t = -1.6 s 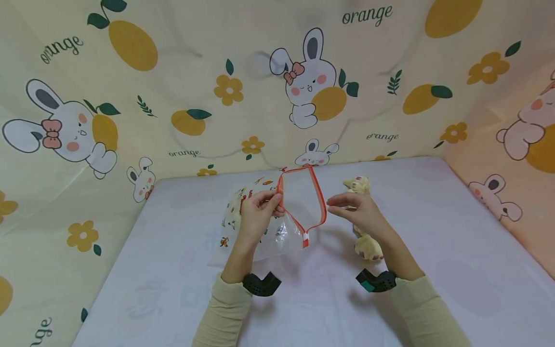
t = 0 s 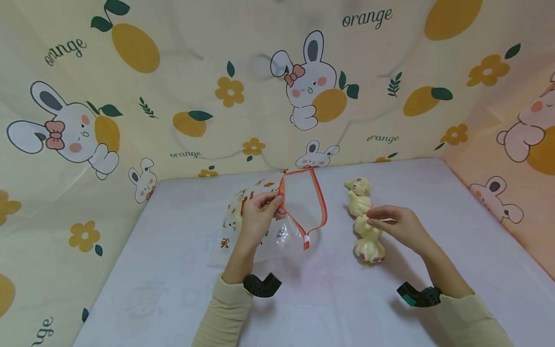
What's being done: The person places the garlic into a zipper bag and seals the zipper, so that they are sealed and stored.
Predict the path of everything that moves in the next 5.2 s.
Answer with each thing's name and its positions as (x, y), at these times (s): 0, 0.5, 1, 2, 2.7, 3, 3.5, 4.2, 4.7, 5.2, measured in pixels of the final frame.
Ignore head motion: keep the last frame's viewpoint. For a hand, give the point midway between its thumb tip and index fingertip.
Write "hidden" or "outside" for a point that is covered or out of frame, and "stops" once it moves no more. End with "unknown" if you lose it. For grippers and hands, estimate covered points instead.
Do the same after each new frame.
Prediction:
garlic bulb: (369, 251) (369, 251) (369, 251) (368, 252) (368, 253) (369, 253) (368, 251) (364, 244) (356, 234) (345, 224)
right hand: (373, 218) (379, 226) (379, 234) (375, 246) (375, 250) (376, 251) (376, 247) (373, 240) (365, 233) (355, 224)

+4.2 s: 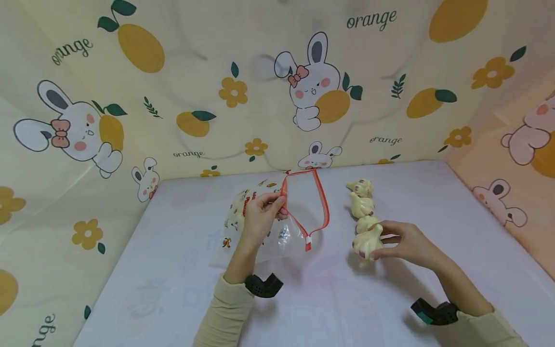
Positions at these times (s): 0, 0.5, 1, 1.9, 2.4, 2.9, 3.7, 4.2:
garlic bulb: (367, 245) (359, 235) (348, 225) (337, 214) (329, 208) (324, 205) (319, 207) (316, 207)
right hand: (376, 241) (368, 234) (358, 225) (346, 212) (338, 207) (333, 204) (328, 206) (325, 206)

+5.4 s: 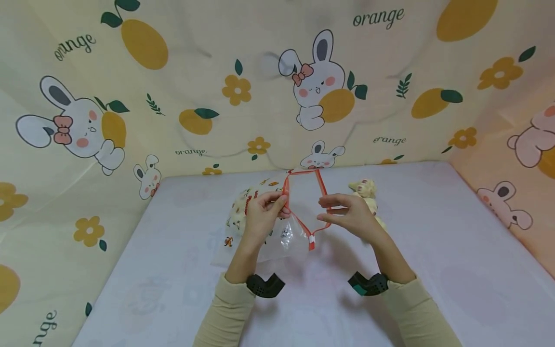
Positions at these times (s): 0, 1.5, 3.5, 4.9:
right hand: (324, 209) (361, 211) (376, 223) (377, 222)

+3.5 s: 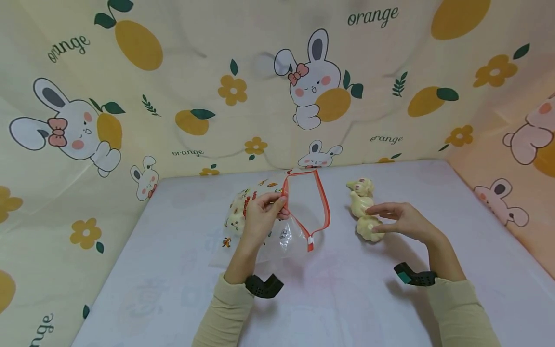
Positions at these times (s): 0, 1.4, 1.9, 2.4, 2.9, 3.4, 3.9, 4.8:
garlic bulb: (369, 228) (370, 227) (372, 227) (373, 230) (367, 227) (365, 226) (361, 223) (349, 216)
right hand: (373, 222) (374, 221) (377, 219) (379, 219) (379, 217) (377, 215) (373, 213) (363, 205)

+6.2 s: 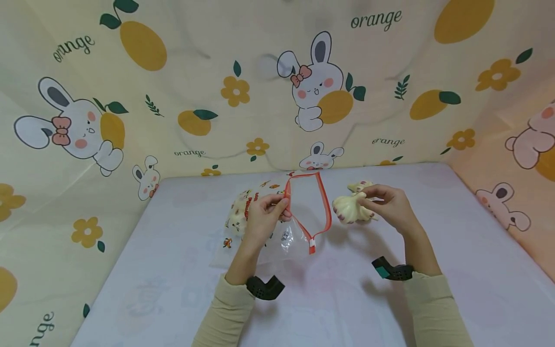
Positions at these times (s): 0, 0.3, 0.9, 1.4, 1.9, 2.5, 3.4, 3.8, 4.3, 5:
garlic bulb: (347, 209) (346, 209) (344, 208) (339, 208) (336, 208) (331, 210) (321, 214) (314, 218) hidden hidden
right hand: (363, 199) (363, 198) (362, 198) (358, 197) (355, 197) (350, 200) (338, 205) (330, 209) (327, 211) (333, 207)

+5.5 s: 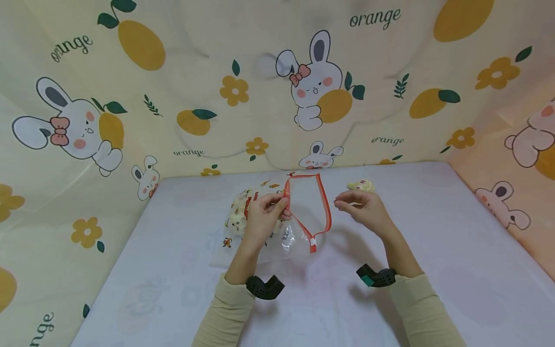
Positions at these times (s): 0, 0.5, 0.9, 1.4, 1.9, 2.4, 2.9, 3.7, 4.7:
right hand: (340, 202) (349, 199) (353, 196) (360, 193) (366, 192) (370, 192) (371, 194) (370, 197) (370, 201)

